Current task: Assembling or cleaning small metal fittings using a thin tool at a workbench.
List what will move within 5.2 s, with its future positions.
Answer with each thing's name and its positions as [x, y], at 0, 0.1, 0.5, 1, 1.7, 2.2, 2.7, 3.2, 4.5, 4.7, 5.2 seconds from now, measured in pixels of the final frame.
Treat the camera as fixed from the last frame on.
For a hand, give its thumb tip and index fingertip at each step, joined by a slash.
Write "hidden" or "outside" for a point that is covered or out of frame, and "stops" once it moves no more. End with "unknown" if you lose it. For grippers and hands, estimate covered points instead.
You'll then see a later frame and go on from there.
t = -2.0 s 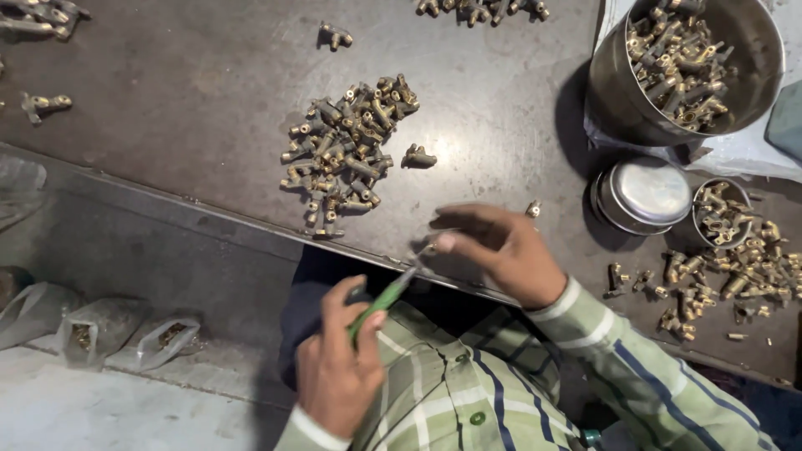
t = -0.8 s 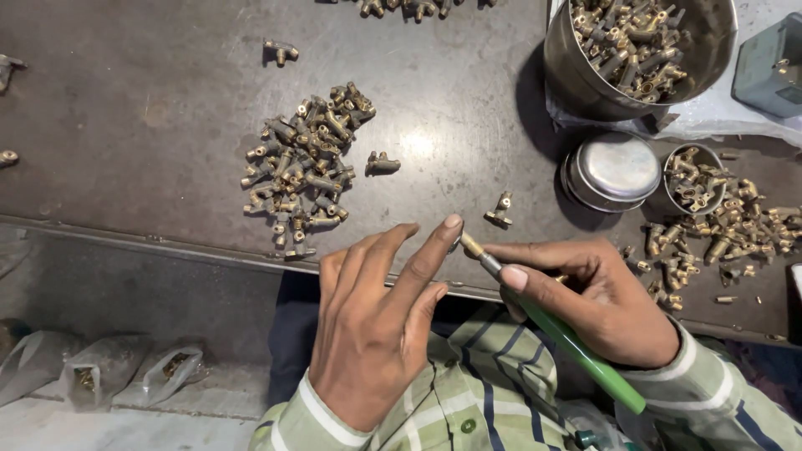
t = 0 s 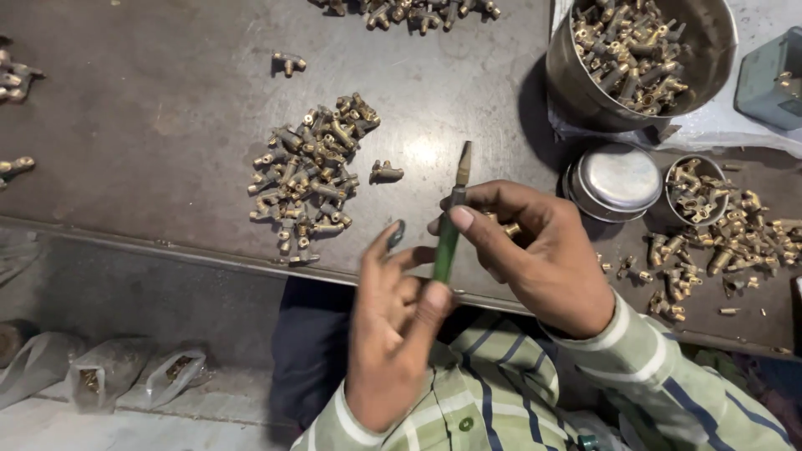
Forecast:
green-handled thin tool: [447, 241] [419, 246] [432, 263] [424, 267] [445, 268] [454, 277] [446, 265] [445, 286] [415, 268] [394, 270] [347, 271]
small brass valve fitting: [506, 227] [507, 222] [509, 203] [495, 211] [509, 215] [512, 213] [520, 218] [562, 181] hidden hidden hidden
small brass valve fitting: [386, 173] [386, 173] [386, 173] [386, 173] [386, 173] [386, 173] [386, 173] [386, 173] [386, 173] [386, 173] [417, 193]
left hand: [439, 287]/[399, 228] [390, 277]/[369, 241] [407, 288]/[400, 266] [396, 287]/[391, 250] [432, 280]/[419, 242] [439, 289]/[430, 255] [424, 289]/[418, 256] [423, 297]/[418, 253] [400, 282]/[378, 238] [383, 286]/[362, 243] [336, 287]/[309, 249]
right hand: [467, 220]/[454, 215] [469, 223]/[457, 221] [545, 177]/[518, 172] [521, 207]/[499, 191] [533, 208]/[512, 195] [538, 202]/[523, 196] [562, 202]/[519, 189] [607, 169]/[580, 153] outside/[766, 29] [493, 160]/[485, 148] [426, 202]/[416, 181]

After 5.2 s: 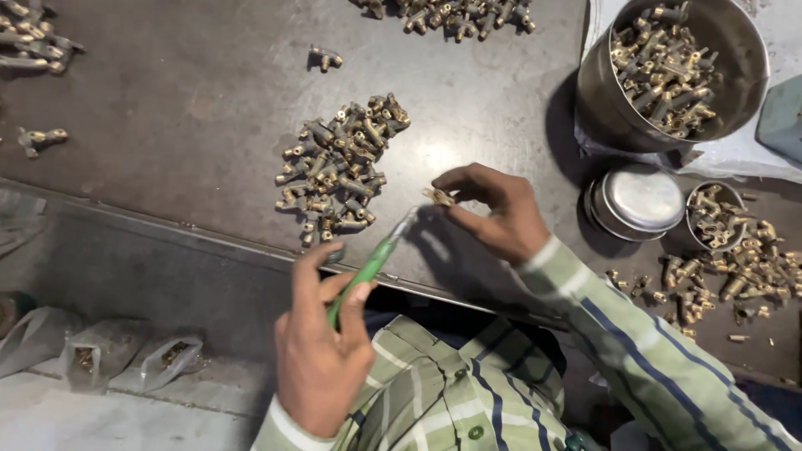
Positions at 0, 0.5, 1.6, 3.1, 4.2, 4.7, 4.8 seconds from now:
green-handled thin tool: [370, 268] [408, 273] [407, 305] [588, 348] [479, 261] [457, 287] [450, 283]
small brass valve fitting: [441, 197] [488, 214] [431, 255] hidden [538, 224] [557, 235] [539, 233]
left hand: [358, 283]/[334, 243] [400, 289]/[379, 250] [395, 316]/[375, 277] [441, 295]/[496, 231] [425, 296]/[461, 253] [421, 296]/[421, 250] [433, 295]/[421, 252]
right hand: [448, 207]/[440, 185] [490, 221]/[495, 201] [445, 252]/[431, 235] [548, 283]/[510, 263] [549, 218]/[519, 200] [553, 247]/[532, 221] [558, 220]/[530, 210]

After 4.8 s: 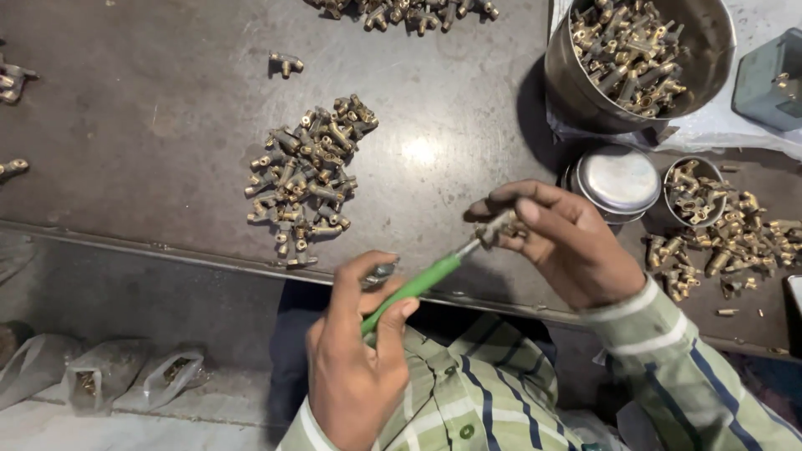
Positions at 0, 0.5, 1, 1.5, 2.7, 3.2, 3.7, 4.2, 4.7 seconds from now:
green-handled thin tool: [417, 284] [434, 275] [438, 278] [437, 264] [418, 285] [412, 292] [424, 281] [419, 311] [403, 304]
small brass valve fitting: [497, 228] [504, 215] [547, 184] [505, 223] [499, 242] [495, 240] [495, 238] [497, 269] [488, 251]
left hand: [402, 298]/[385, 256] [427, 286]/[411, 251] [423, 290]/[409, 250] [405, 287]/[413, 263] [391, 308]/[391, 270] [404, 303]/[384, 248] [414, 297]/[404, 251] [411, 313]/[390, 262] [396, 310]/[371, 259]
right hand: [526, 210]/[498, 202] [525, 214]/[510, 198] [578, 170]/[553, 164] [529, 197]/[505, 196] [520, 245]/[499, 227] [520, 235]/[499, 223] [522, 219]/[512, 250] [534, 274]/[501, 232] [503, 258]/[486, 244]

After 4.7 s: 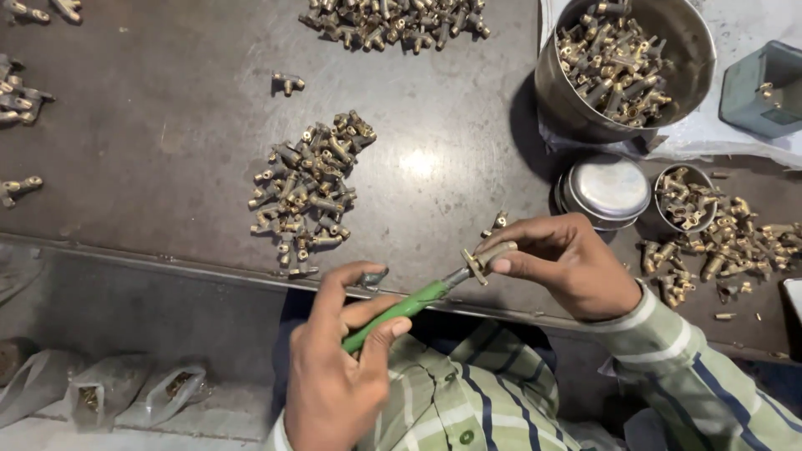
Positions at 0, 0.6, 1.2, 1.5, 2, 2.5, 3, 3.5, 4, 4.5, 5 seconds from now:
green-handled thin tool: [403, 309] [400, 288] [342, 289] [348, 278] [408, 283] [360, 329] [433, 314] [549, 336] [564, 355] [513, 317] [399, 288]
small brass valve fitting: hidden hidden [359, 143] [418, 179] [447, 235] [395, 286] hidden hidden hidden hidden [493, 218]
left hand: [396, 315]/[372, 265] [391, 298]/[367, 259] [336, 304]/[309, 272] [339, 288]/[310, 255] [391, 298]/[379, 264] [352, 342]/[325, 307] [423, 308]/[404, 266] [425, 320]/[423, 250] [389, 301]/[447, 248] [464, 320]/[414, 231] [380, 311]/[365, 276]
right hand: [501, 266]/[484, 252] [612, 126]/[615, 119] [358, 135]/[367, 128] [434, 168]/[429, 165] [467, 243]/[463, 225] [440, 245]/[428, 237] [461, 289]/[440, 285] [510, 285]/[484, 258] [514, 298]/[482, 271] [497, 258]/[474, 246] [522, 203]/[497, 194]

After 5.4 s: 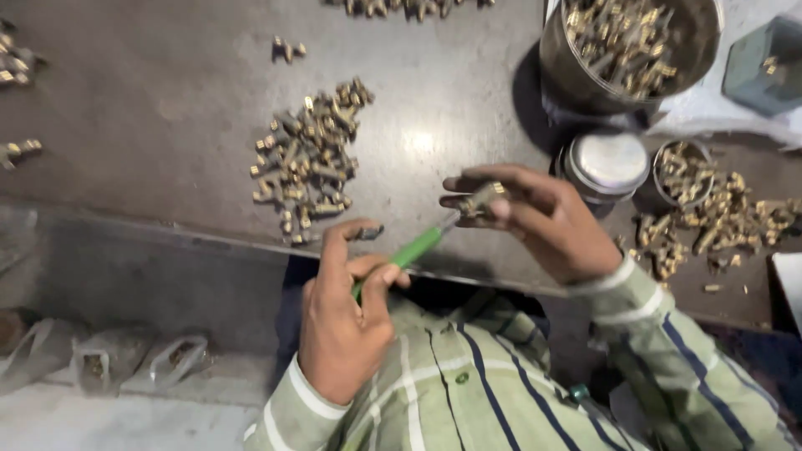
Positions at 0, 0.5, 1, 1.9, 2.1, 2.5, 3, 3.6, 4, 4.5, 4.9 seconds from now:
green-handled thin tool: [409, 253] [396, 244] [419, 231] [425, 246] [437, 242] [428, 248] [401, 248] [415, 256] [406, 254] [396, 243] [371, 251]
small brass valve fitting: [481, 200] [461, 202] [467, 199] [488, 185] [487, 179] [512, 158] [474, 195] [497, 201] [477, 211] hidden hidden
left hand: [386, 269]/[379, 226] [369, 262]/[372, 225] [376, 266]/[397, 222] [422, 255]/[406, 220] [420, 255]/[413, 226] [425, 256]/[404, 217] [394, 257]/[380, 220] [407, 262]/[386, 211] [397, 265]/[384, 230] [388, 254]/[361, 210] [361, 263]/[335, 223]
right hand: [501, 199]/[473, 172] [488, 193]/[463, 192] [488, 179]/[477, 195] [511, 179]/[494, 177] [504, 172]/[488, 171] [552, 135]/[528, 140] [501, 178]/[483, 188] [528, 187]/[486, 187] [496, 197]/[477, 199] [716, 79]/[697, 57] [405, 92]/[405, 81]

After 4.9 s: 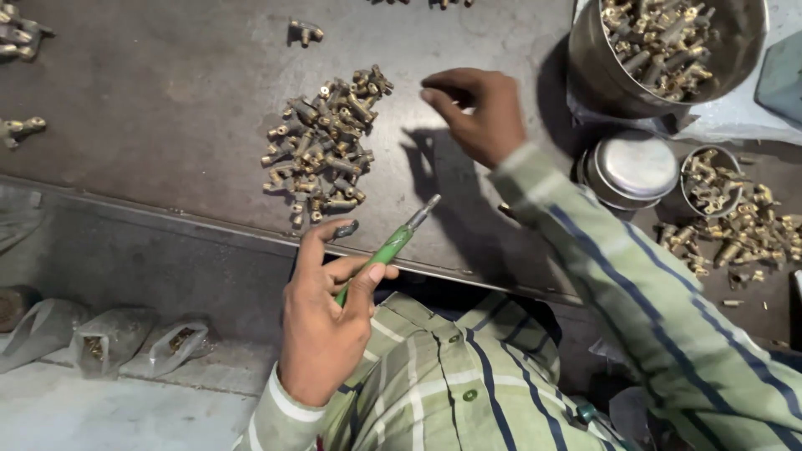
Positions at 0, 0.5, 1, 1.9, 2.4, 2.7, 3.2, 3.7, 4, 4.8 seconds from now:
green-handled thin tool: [386, 253] [354, 251] [426, 243] [370, 310] [437, 297] [426, 284] [465, 261] [561, 316] [572, 318] [419, 230]
small brass valve fitting: hidden [441, 125] [488, 200] [407, 265] [493, 226] [528, 216] hidden hidden hidden [493, 219]
left hand: [375, 265]/[351, 223] [345, 264]/[319, 227] [421, 259]/[409, 211] [363, 322]/[346, 294] [423, 289]/[432, 263] [419, 303]/[387, 247] [475, 291]/[415, 211] [458, 287]/[458, 194] [460, 296]/[465, 211] [394, 258]/[371, 215]
right hand: [426, 93]/[427, 81] [450, 129]/[444, 112] [499, 190]/[481, 187] [467, 209]/[447, 195] [502, 220]/[475, 192] [541, 184]/[515, 176] [483, 242]/[457, 228] [529, 260]/[493, 230] [543, 258]/[501, 231] [515, 194]/[483, 178]

